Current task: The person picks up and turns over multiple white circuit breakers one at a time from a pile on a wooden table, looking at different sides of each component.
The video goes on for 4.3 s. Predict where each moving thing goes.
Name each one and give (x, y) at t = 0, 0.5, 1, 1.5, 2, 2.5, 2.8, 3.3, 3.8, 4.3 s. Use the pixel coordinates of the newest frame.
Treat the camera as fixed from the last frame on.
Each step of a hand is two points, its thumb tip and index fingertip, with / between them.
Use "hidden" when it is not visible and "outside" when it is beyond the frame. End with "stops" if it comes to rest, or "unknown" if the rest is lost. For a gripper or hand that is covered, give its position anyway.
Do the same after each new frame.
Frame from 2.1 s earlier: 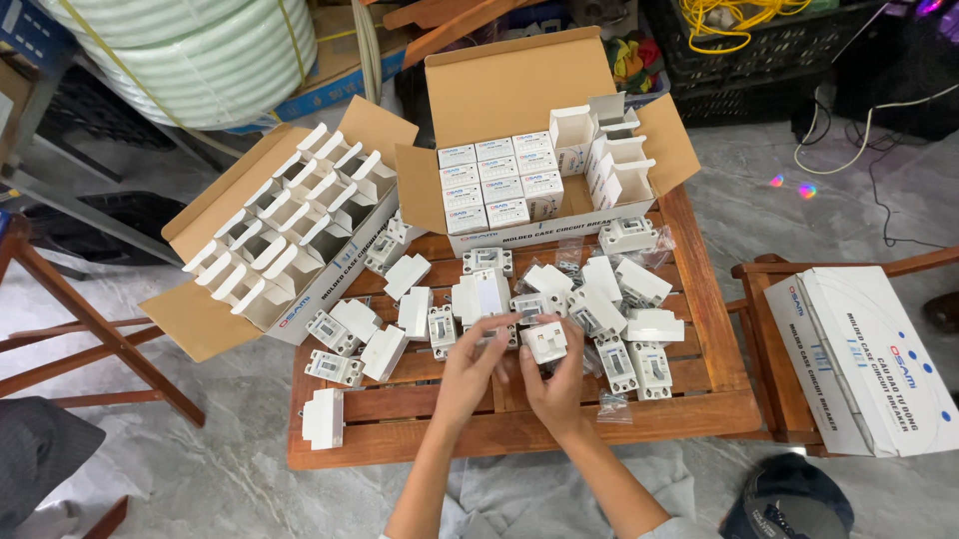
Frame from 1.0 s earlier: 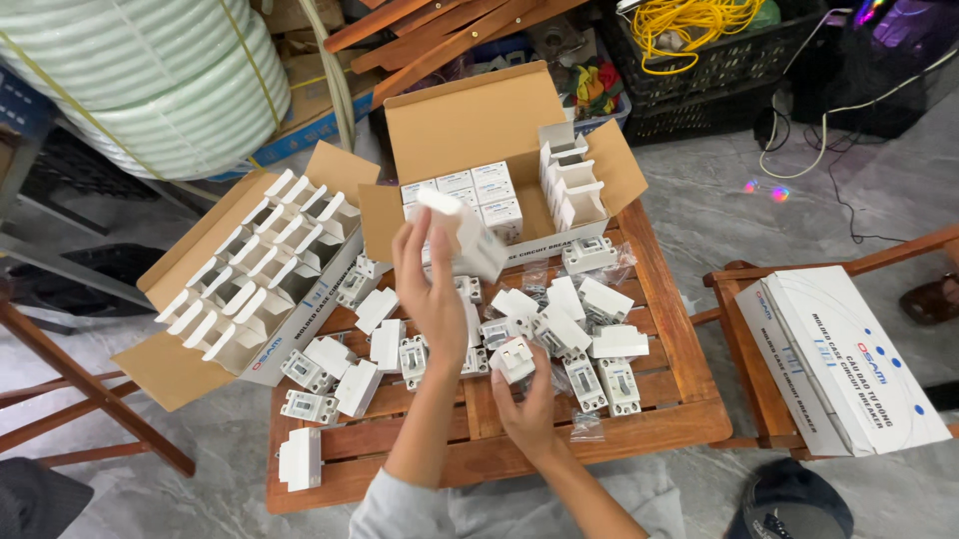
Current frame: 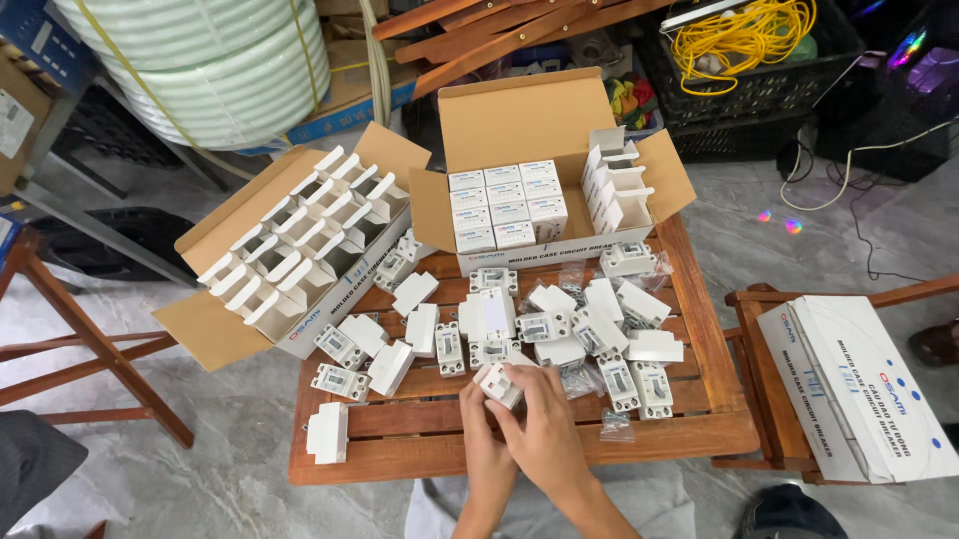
white circuit breaker: (499, 385) (500, 389) (511, 403) (518, 404) (518, 405) (516, 404) (516, 405) hidden hidden hidden
small white cardboard box: (506, 395) (514, 382) (525, 393) stops
small clear bag of screws: (659, 268) (659, 268) (659, 268) (659, 268) (664, 266) (686, 293) (637, 329) (520, 402) (524, 405) hidden
left hand: (513, 407)/(491, 372) (507, 408)/(480, 372) (546, 430)/(499, 379) (533, 419)/(515, 386) (534, 421)/(514, 388) (531, 422)/(512, 390) (533, 421)/(512, 391) (527, 424)/(513, 389) (528, 426)/(517, 389) (525, 429)/(520, 400)
right hand: (493, 402)/(506, 372) (502, 413)/(507, 410) (549, 408)/(544, 385) (657, 283)/(668, 273) (650, 274)/(680, 256) (709, 285)/(705, 271) (640, 314)/(640, 316) (534, 404)/(524, 379) (541, 402)/(540, 408) (535, 405)/(539, 414)

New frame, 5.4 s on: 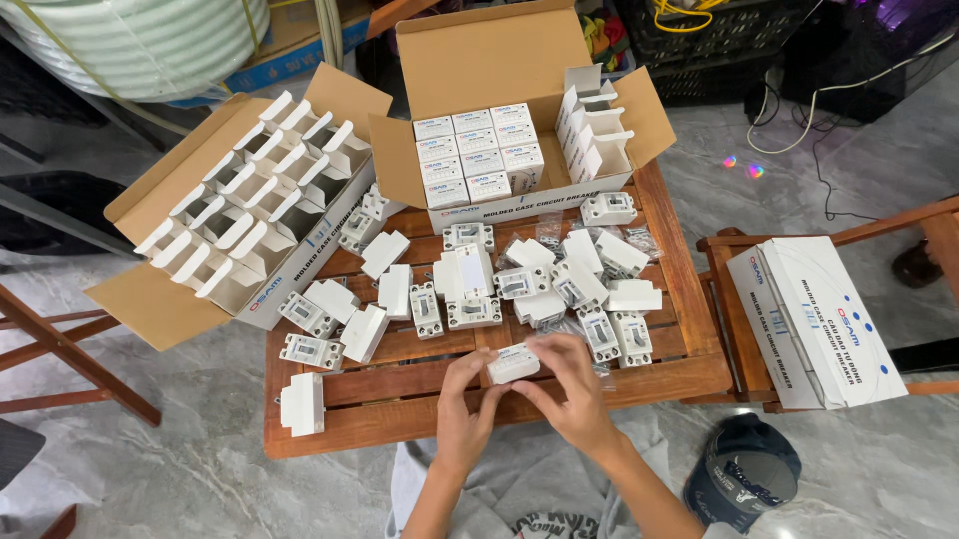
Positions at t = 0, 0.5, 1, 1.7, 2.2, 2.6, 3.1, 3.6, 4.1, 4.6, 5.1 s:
small white cardboard box: (512, 364) (511, 360) (512, 360) (548, 99) (543, 120) stops
white circuit breaker: (607, 208) (607, 208) (607, 208) (607, 208) (607, 208) (607, 208) (609, 210) (518, 273) (497, 307) (500, 304) (514, 292)
left hand: (499, 383)/(482, 363) (504, 379)/(505, 367) (513, 378)/(515, 358) (550, 104)/(540, 73) (537, 122)/(547, 107) (565, 227)/(572, 210) (510, 420)/(520, 410) (504, 310)/(497, 259) (490, 334)/(480, 292) (490, 332)/(483, 291) (507, 324)/(500, 285)
right hand: (517, 384)/(526, 345) (523, 373)/(514, 356) (524, 376)/(518, 352) (529, 362)/(534, 342) (528, 357)/(529, 344) (574, 329)/(576, 313) (588, 213)/(630, 205) (529, 322)/(537, 256) (501, 336)/(508, 302) (505, 331)/(513, 294) (519, 319)/(526, 283)

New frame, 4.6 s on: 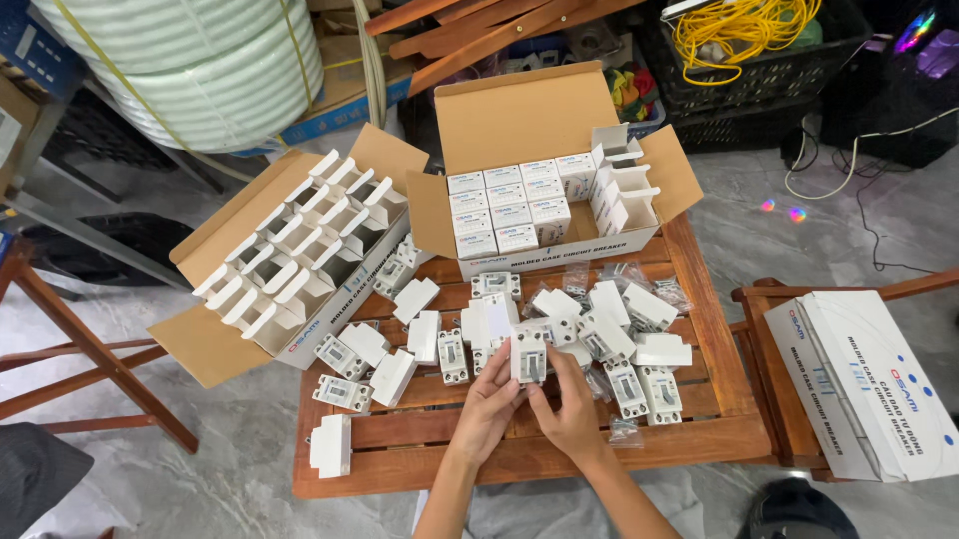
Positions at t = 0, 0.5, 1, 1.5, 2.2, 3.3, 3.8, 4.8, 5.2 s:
white circuit breaker: (527, 355) (541, 344) (541, 344) (541, 349) (538, 351) (545, 373) (535, 366) (526, 357) (529, 360)
left hand: (517, 383)/(511, 340) (534, 376)/(528, 335) (533, 373)/(527, 329) (536, 381)/(524, 332) (526, 377)/(525, 333) (527, 377)/(534, 347) (518, 377)/(533, 344) (511, 360)/(534, 344) (512, 360)/(539, 347)
right hand: (532, 383)/(540, 346) (546, 372)/(553, 336) (538, 369)/(555, 334) (537, 375)/(554, 336) (537, 381)/(556, 335) (562, 371)/(554, 354) (534, 397)/(553, 343) (524, 388)/(543, 353) (516, 391)/(538, 352)

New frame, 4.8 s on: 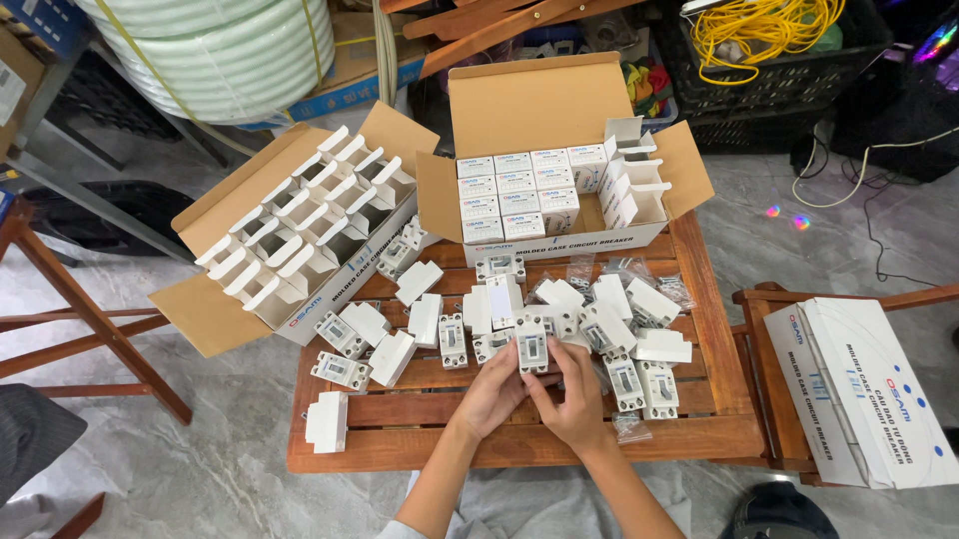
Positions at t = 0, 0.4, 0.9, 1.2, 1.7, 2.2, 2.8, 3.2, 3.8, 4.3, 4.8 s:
white circuit breaker: (532, 344) (534, 348) (535, 353) (537, 357) (534, 360) (531, 365) (533, 348) (536, 345) (541, 336) (539, 338) (539, 346)
left hand: (516, 346)/(539, 333) (518, 346)/(544, 335) (519, 348)/(539, 342) (520, 349)/(541, 343) (519, 351)/(537, 349) (519, 356)/(539, 355) (512, 356)/(526, 330) (518, 367)/(523, 329) stops
right hand: (529, 375)/(550, 340) (520, 377)/(545, 339) (523, 376)/(541, 359) (525, 379)/(539, 364) (526, 380)/(532, 376) (526, 386)/(515, 387) (532, 378)/(557, 345) stops

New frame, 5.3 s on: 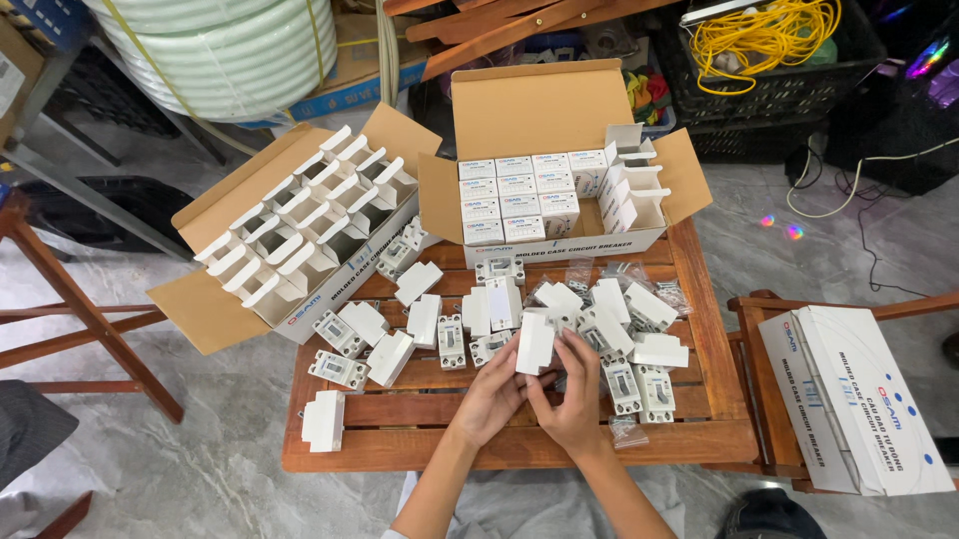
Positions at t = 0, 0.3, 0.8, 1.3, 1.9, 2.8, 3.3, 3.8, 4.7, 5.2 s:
white circuit breaker: (535, 343) (536, 344) (538, 352) (535, 360) (534, 354) (533, 347) (540, 352) (534, 359) (549, 366) (548, 366)
left hand: (516, 357)/(527, 329) (515, 357)/(523, 326) (520, 361)/(535, 333) (518, 368)/(521, 336) (518, 360)/(525, 329) (512, 354)/(520, 321) (519, 362)/(529, 333) (513, 357)/(527, 338) (525, 367)/(530, 369) (525, 366)/(529, 370)

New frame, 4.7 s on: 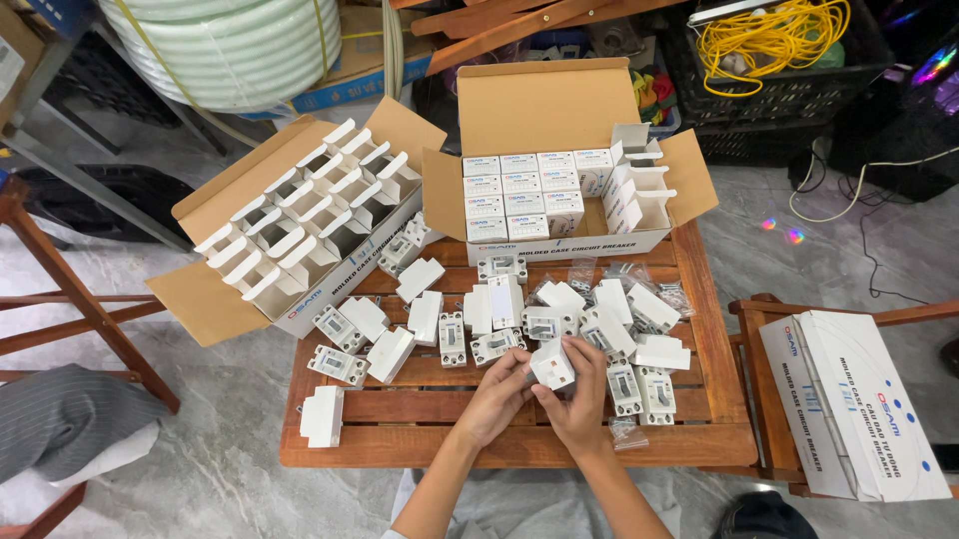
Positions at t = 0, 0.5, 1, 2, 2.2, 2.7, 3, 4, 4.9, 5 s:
white circuit breaker: (553, 365) (551, 365) (544, 350) (544, 354) (550, 359) (574, 371) (584, 370) (584, 366) (527, 392) (533, 390)
small white open-flap box: (635, 144) (635, 144) (635, 144) (635, 144) (635, 144) (635, 144) (635, 144) (678, 91) (511, 405) (509, 386)
left hand: (528, 366)/(533, 368) (528, 365)/(533, 369) (526, 362)/(531, 326) (529, 372)/(535, 341) (530, 368)/(543, 338) (553, 377)/(565, 352) (611, 243)/(612, 220) (672, 94)/(645, 80) (546, 418)/(508, 367) (541, 421)/(504, 369)
right hand: (537, 387)/(565, 343) (537, 384)/(563, 342) (532, 370)/(559, 340) (537, 367)/(559, 336) (539, 370)/(565, 333) (545, 375)/(596, 333) (555, 372)/(602, 331) (557, 369)/(601, 327) (515, 407)/(540, 369) (520, 405)/(540, 366)

